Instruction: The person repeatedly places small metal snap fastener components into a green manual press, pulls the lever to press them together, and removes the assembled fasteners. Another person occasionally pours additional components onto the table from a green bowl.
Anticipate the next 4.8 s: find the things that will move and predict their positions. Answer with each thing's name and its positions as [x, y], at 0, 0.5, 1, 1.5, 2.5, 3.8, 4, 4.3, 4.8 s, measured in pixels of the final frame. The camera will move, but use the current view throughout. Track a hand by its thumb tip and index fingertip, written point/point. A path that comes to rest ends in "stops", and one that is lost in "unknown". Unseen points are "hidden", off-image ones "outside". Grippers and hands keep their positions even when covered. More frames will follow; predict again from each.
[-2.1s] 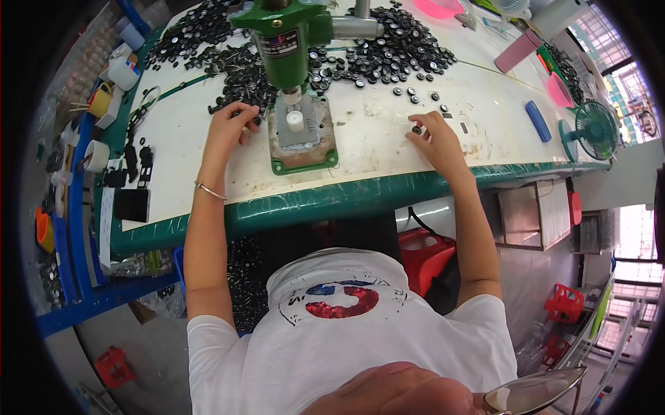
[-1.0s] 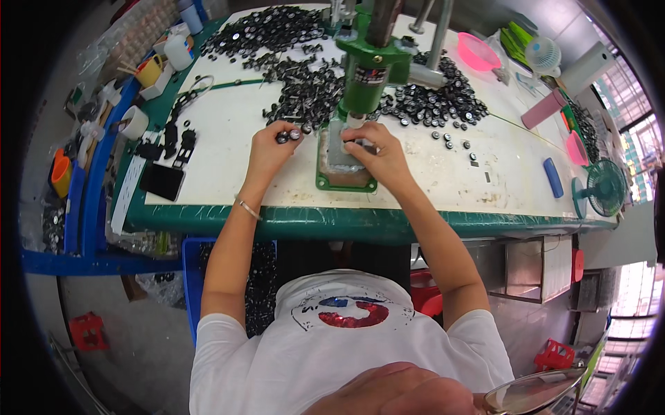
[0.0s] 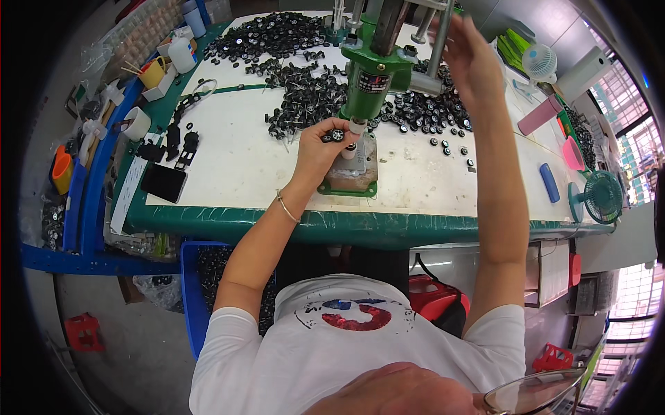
bunch of black wheels on metal axles: [335, 136] [333, 138] [403, 156] [397, 139] stops
left hand: [358, 137]/[354, 130] [353, 138]/[350, 134] [412, 154]/[410, 153] [406, 131]/[400, 131] [402, 126]/[393, 128] [409, 124]/[399, 128] stops
right hand: [466, 22]/[441, 14] [517, 146]/[514, 141] [515, 147]/[513, 146] [508, 131]/[505, 129] [504, 129]/[500, 128] [499, 126]/[497, 124] [499, 125]/[496, 123] [497, 123]/[494, 121] [490, 120]/[485, 120]

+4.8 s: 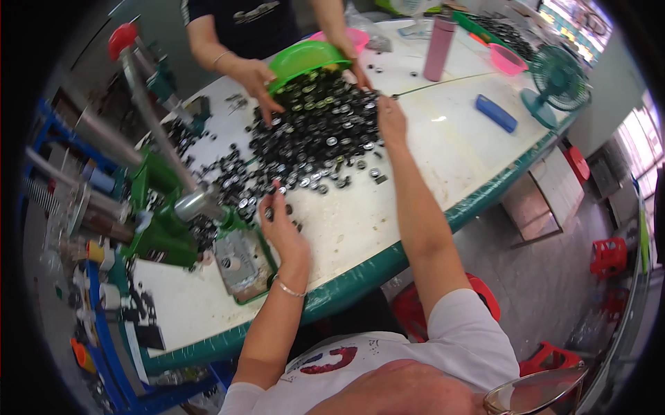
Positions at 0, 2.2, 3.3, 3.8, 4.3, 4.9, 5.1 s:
metal press lever with red knob: [152, 119] [152, 119] [152, 119] [173, 123] [129, 215] [97, 320] [101, 329]
bunch of black wheels on metal axles: [274, 205] [331, 215] [215, 254] [219, 247] [214, 254] [215, 258] [216, 260]
left hand: [277, 189]/[276, 194] [345, 203]/[347, 200] [229, 247]/[225, 243] [236, 245]/[230, 239] [231, 249]/[227, 244] stops
right hand: [382, 97]/[380, 99] [402, 87]/[399, 83] [306, 104]/[295, 100] [145, 30]/[146, 48] [91, 54]/[114, 69] [40, 153]/[76, 153] [60, 192]/[122, 208]

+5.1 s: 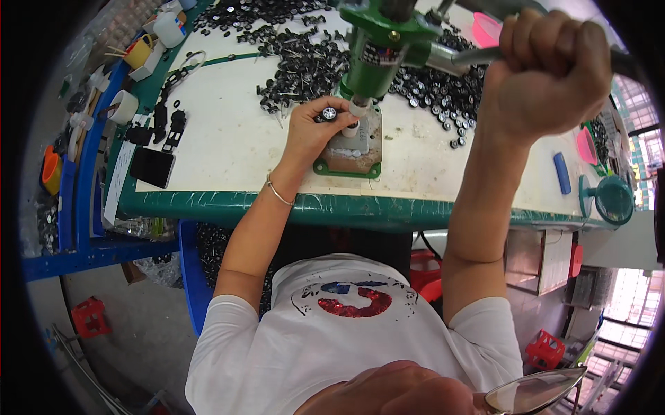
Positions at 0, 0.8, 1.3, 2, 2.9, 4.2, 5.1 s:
metal press lever with red knob: [509, 54] outside [467, 11] [467, 11] [467, 11] [467, 11] [491, 26]
bunch of black wheels on metal axles: [326, 115] [270, 141] hidden hidden hidden hidden hidden
small black wheel with silver hub: hidden hidden hidden [484, 143] [481, 132] [353, 125] [353, 125]
black wheel with metal axle: hidden hidden hidden hidden [312, 117] [352, 108] [351, 113]
left hand: [355, 118]/[353, 111] [268, 112]/[278, 119] [174, 228]/[170, 218] [277, 111]/[264, 119] [312, 126]/[311, 121] [359, 113]/[358, 109] [355, 117]/[355, 111]

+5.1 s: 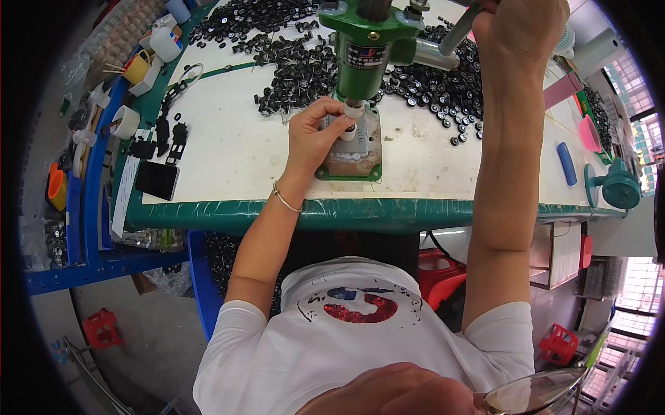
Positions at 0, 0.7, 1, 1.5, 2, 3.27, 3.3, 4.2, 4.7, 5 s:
metal press lever with red knob: [470, 17] [500, 40] [551, 38] outside outside stops
small black wheel with silver hub: [349, 129] [349, 129] [350, 141] [350, 163] [404, 138] [421, 104] [422, 103] [360, 119] [310, 136] [304, 138]
black wheel with metal axle: [348, 117] [354, 118] [356, 120] [383, 157] [426, 124] [432, 94] [432, 94] [335, 156] [299, 122] [290, 123]
small black wheel with silver hub: hidden hidden hidden hidden hidden hidden hidden [512, 101] [371, 119] [345, 128]
left hand: [353, 121]/[352, 115] [354, 125]/[350, 119] [351, 122]/[349, 120] [359, 150]/[359, 147] [400, 124]/[407, 120] [409, 92]/[405, 79] [410, 93]/[406, 79] [324, 159]/[323, 146] [306, 125]/[308, 122] [305, 127]/[307, 123]

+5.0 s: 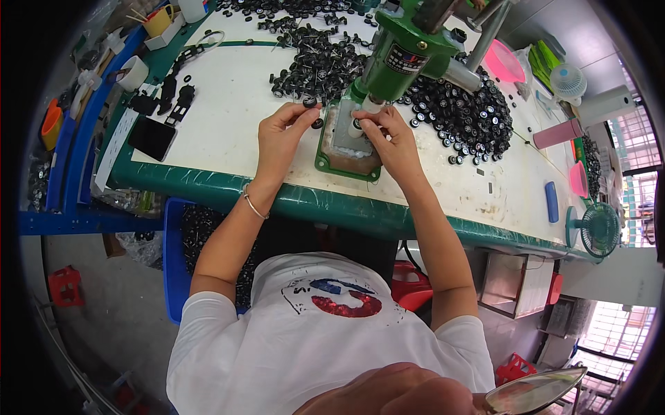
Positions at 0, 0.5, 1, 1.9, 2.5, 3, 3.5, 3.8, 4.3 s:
metal press lever with red knob: [490, 29] [490, 29] [490, 29] [490, 29] [494, 27] [489, 36] [516, 52] [534, 79] [504, 27]
small black wheel with silver hub: [317, 123] [309, 120] [302, 116] [245, 118] [210, 122] stops
black wheel with metal axle: [311, 105] [360, 103] [299, 95] [246, 100] [213, 106] stops
black wheel with metal axle: hidden hidden hidden [306, 99] [364, 104] [365, 111] [363, 115] [361, 117] [365, 102]
left hand: [317, 114]/[319, 111] [359, 115]/[353, 112] [303, 107]/[307, 104] [311, 104]/[310, 99] [365, 115]/[365, 111] [367, 115]/[370, 109] [367, 119]/[367, 113] [364, 119]/[364, 114] [364, 112]/[368, 100]
right hand: [365, 124]/[359, 117] [429, 97]/[421, 86] [477, 74]/[462, 63] [425, 121]/[420, 107] outside unknown

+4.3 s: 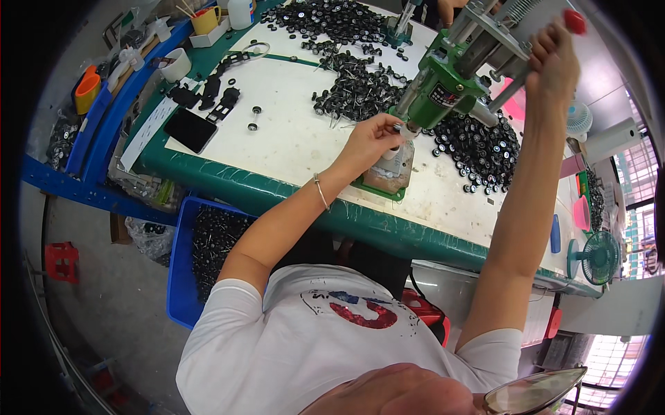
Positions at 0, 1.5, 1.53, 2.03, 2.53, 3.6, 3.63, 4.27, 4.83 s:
metal press lever with red knob: [523, 77] [513, 56] stops
small black wheel with silver hub: hidden [419, 142] [414, 143] [391, 146] hidden [395, 148] stops
left hand: [397, 139]/[402, 128] [350, 126]/[349, 126] [350, 127]/[349, 128] [349, 142]/[344, 142] [317, 169]/[315, 162] [318, 178]/[313, 174] [319, 177]/[314, 174] [324, 153]/[318, 152] [286, 166]/[287, 150]
right hand: [553, 19]/[551, 33] [420, 151]/[422, 140] [414, 151]/[416, 140] [387, 154]/[388, 143] [372, 171]/[372, 151] [446, 233]/[437, 231] [446, 231]/[438, 229] [455, 216]/[451, 217] [460, 213]/[455, 213]

